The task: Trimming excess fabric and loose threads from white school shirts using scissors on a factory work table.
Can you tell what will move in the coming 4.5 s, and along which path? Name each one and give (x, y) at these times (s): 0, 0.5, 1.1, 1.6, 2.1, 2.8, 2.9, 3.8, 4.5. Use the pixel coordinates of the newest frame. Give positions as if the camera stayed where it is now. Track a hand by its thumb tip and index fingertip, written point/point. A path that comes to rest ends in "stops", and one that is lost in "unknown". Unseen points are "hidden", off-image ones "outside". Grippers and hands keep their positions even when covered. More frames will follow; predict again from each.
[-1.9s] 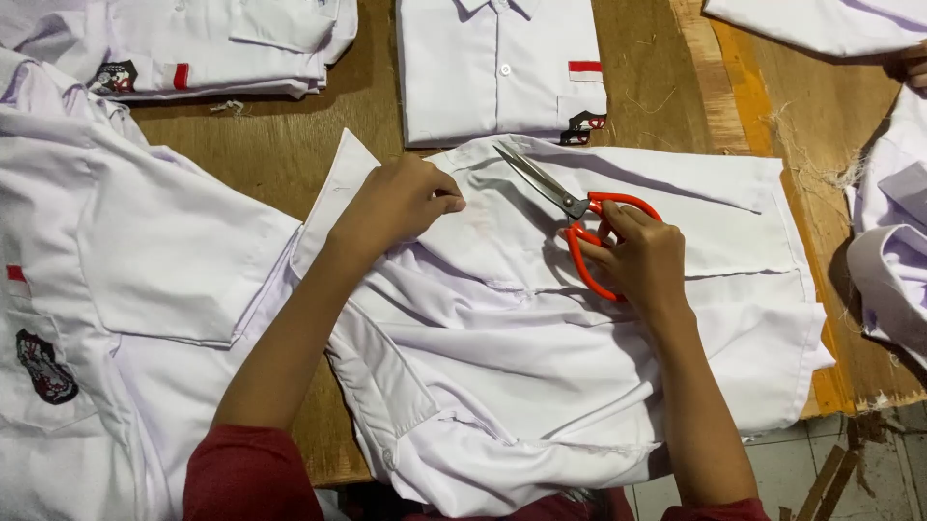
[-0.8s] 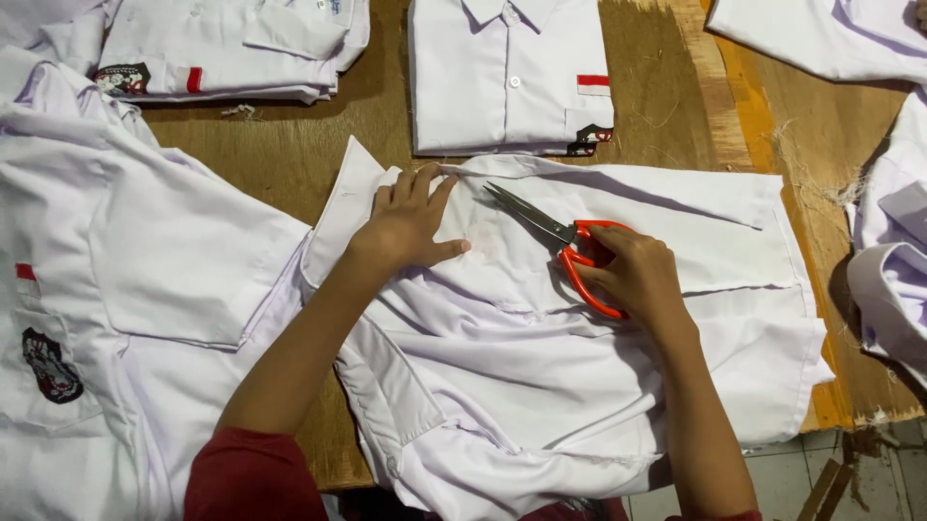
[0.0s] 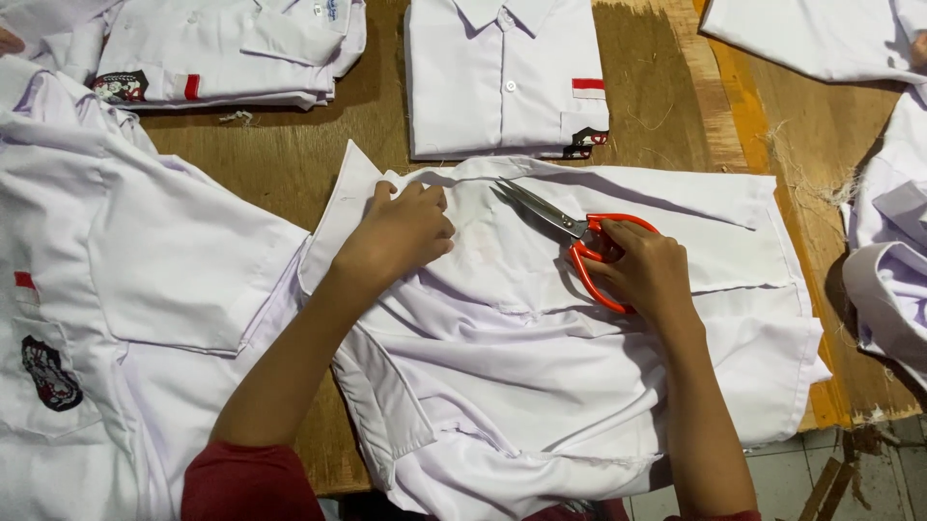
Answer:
red-handled scissors: (581, 230) (579, 230) (609, 209) (625, 200) (627, 200) (692, 222) (707, 230) (578, 323) (576, 319)
unbuttoned white school shirt: (550, 337) (549, 337) (546, 336) (548, 336) (547, 334) (533, 349) (533, 351) (551, 347) (551, 348)
left hand: (445, 245)/(442, 243) (401, 132)/(400, 135) (427, 203)/(407, 173) (436, 161)/(431, 163) (303, 96)/(296, 95) (364, 220)/(358, 211) (350, 221)/(343, 215) (469, 194)/(455, 216) (456, 195)/(440, 211)
right hand: (581, 263)/(602, 227) (577, 262)/(599, 225) (597, 240)/(625, 216) (610, 229)/(643, 212) (614, 223)/(649, 232) (681, 249)/(716, 224) (696, 259)/(730, 233) (614, 355)/(592, 310) (716, 212)/(712, 211)

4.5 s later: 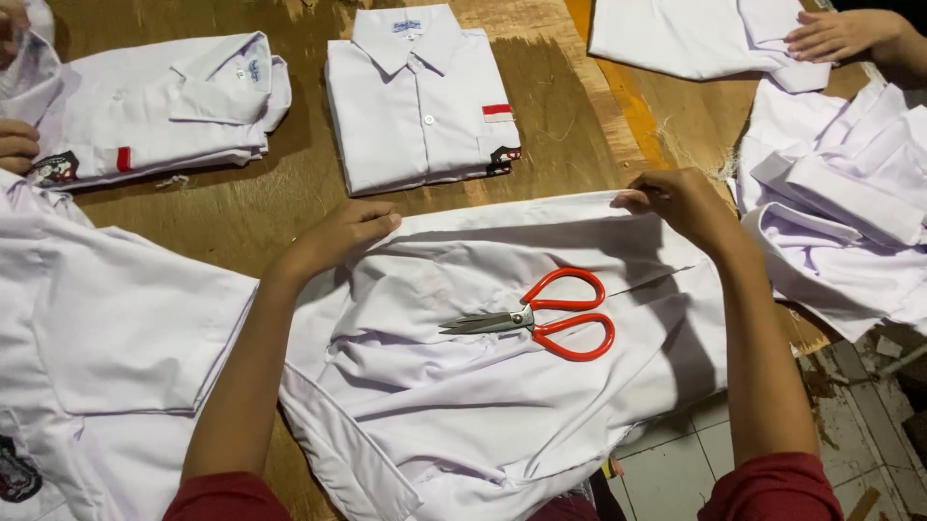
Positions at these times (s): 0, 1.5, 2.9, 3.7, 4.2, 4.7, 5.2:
red-handled scissors: (524, 317) (538, 327) (609, 294) (606, 267) (609, 266) (617, 259) (619, 261)
left hand: (395, 222)/(382, 239) (560, 244)/(556, 232) (585, 197)/(572, 203) (589, 205)/(576, 210) (579, 209)/(570, 211) (583, 212)/(582, 209) (580, 218)/(579, 213)
right hand: (621, 202)/(618, 202) (572, 355)/(567, 309) (632, 292)/(576, 334) (623, 265)/(581, 303) (622, 265)/(584, 308) (622, 263)/(605, 312) (620, 262)/(624, 301)

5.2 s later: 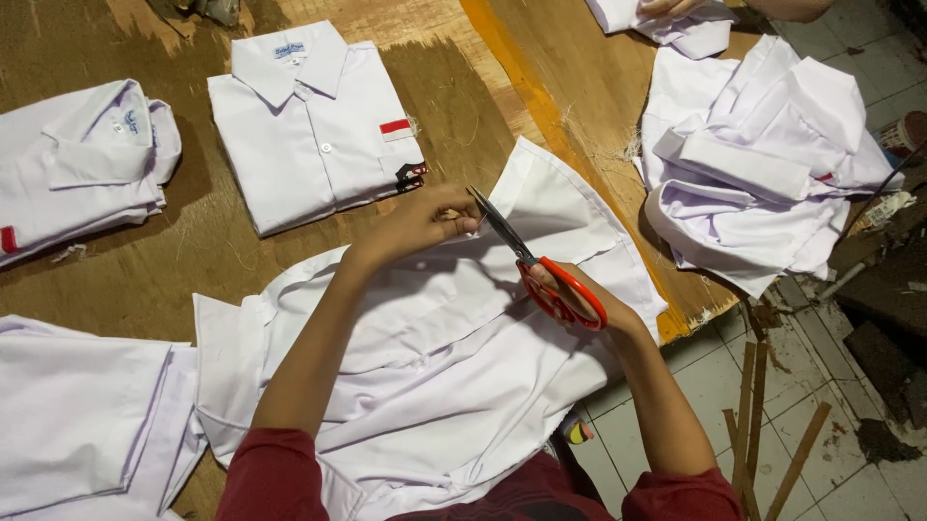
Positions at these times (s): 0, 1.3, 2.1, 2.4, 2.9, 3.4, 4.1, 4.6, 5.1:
red-handled scissors: (527, 260) (487, 229) (484, 214) (503, 205) (508, 219) (475, 251) (476, 257) stops
unbuttoned white school shirt: (437, 356) (448, 352) (448, 344) stops
left hand: (482, 227)/(484, 219) (451, 187)/(444, 191) (406, 154)/(403, 150) (334, 196)/(345, 166) (388, 221)/(386, 202) (411, 214)/(403, 217) (397, 209)/(400, 214) (404, 217)/(398, 211) (403, 204)/(396, 213)
right hand: (529, 261)/(540, 296) (486, 259)/(508, 223) (479, 244)/(502, 212) (490, 231)/(517, 213) (506, 215)/(499, 259) (500, 232)/(466, 286) (503, 238)/(469, 292) stops

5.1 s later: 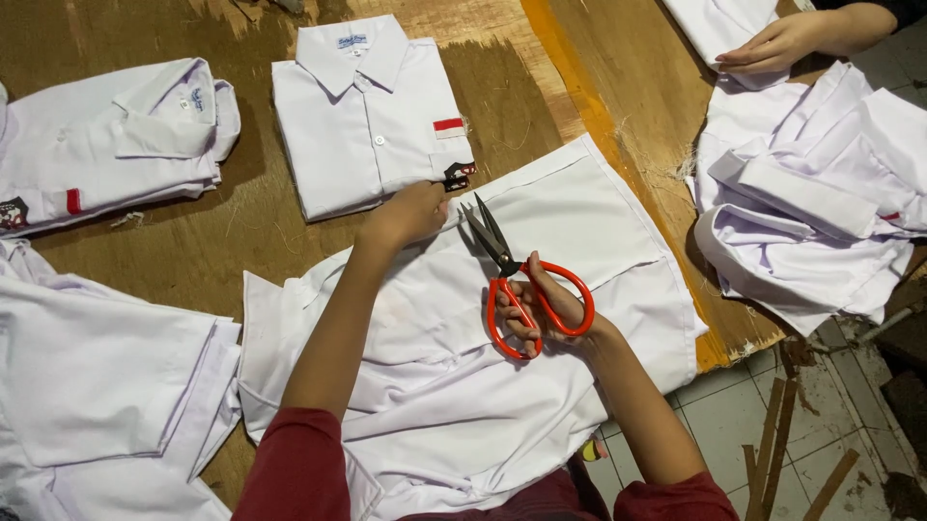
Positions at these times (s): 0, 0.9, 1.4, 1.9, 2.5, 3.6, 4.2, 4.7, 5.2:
red-handled scissors: (508, 268) (520, 264) (504, 269) (488, 254) (487, 244) (469, 234) (459, 236) (500, 219) (504, 212)
unbuttoned white school shirt: (472, 344) (479, 345) (478, 335) (478, 339) (476, 340) (485, 337) (486, 334) (494, 335) (485, 341)
left hand: (445, 204)/(436, 212) (439, 216)/(438, 218) (446, 207)/(441, 211) (450, 219)/(446, 221) (442, 219)/(439, 216) (428, 198)/(428, 201) (423, 193)/(421, 201) (305, 206)/(308, 207) (385, 231)/(382, 224)
right hand: (538, 249)/(500, 301) (551, 248)/(510, 301) (531, 251)/(496, 307) (513, 235)/(478, 288) (507, 231)/(478, 281) (481, 282)/(502, 236) (475, 266)/(488, 231) (494, 247)/(522, 225) (496, 238)/(522, 223)

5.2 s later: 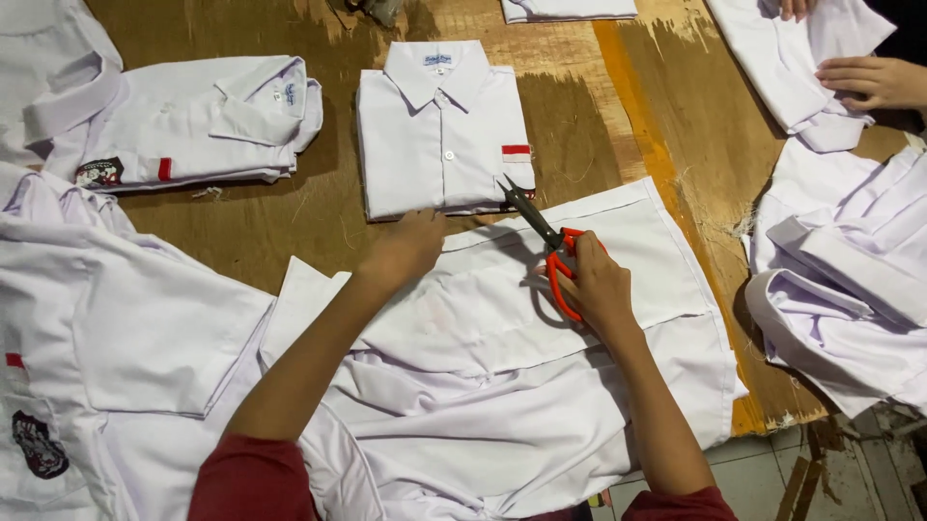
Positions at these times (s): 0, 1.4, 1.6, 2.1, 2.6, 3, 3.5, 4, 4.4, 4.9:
red-handled scissors: (555, 242) (490, 306) (489, 304) (477, 288) (470, 280) (472, 284) (501, 275) (474, 271) (454, 268) (445, 262)
left hand: (435, 242)/(434, 234) (439, 232)/(432, 246) (442, 229)/(436, 240) (448, 237)/(437, 250) (446, 238)/(438, 252) (445, 239)/(439, 253) (407, 214)/(406, 224) (388, 216)/(391, 224) (401, 224)/(404, 232) (409, 221)/(411, 231)
right hand: (543, 265)/(571, 255) (515, 289)/(483, 350) (513, 288)/(482, 345) (499, 271)/(464, 327) (490, 263)/(462, 317) (491, 268)/(462, 321) (491, 299)/(507, 324) (486, 303)/(505, 271) (467, 299)/(487, 266) (460, 290)/(476, 255)

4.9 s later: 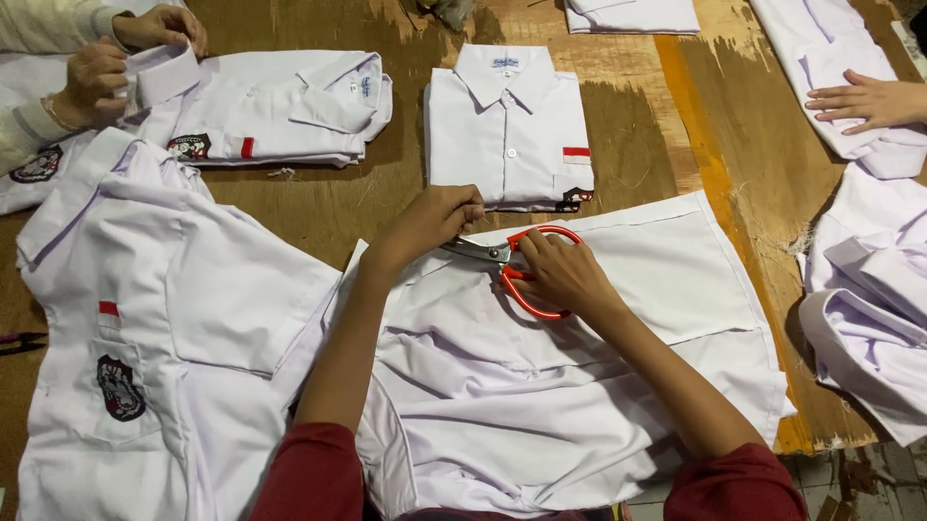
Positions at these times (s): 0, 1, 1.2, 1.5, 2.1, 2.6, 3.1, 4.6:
red-handled scissors: (500, 255) (551, 266) (531, 276) (518, 288) (508, 295) (502, 309) (509, 313) (501, 304)
left hand: (477, 210)/(477, 220) (438, 250)/(435, 251) (451, 260)/(439, 253) (446, 258)/(440, 256) (446, 258)/(440, 264) (445, 246)/(439, 260) (443, 246)/(439, 249) (441, 240)/(438, 261)
right hand: (512, 283)/(530, 250) (578, 257)/(539, 305) (577, 280)/(504, 312) (579, 309)/(484, 316) (554, 280)/(495, 334) (546, 289)/(494, 356) (554, 296)/(510, 366) (545, 278)/(502, 346)

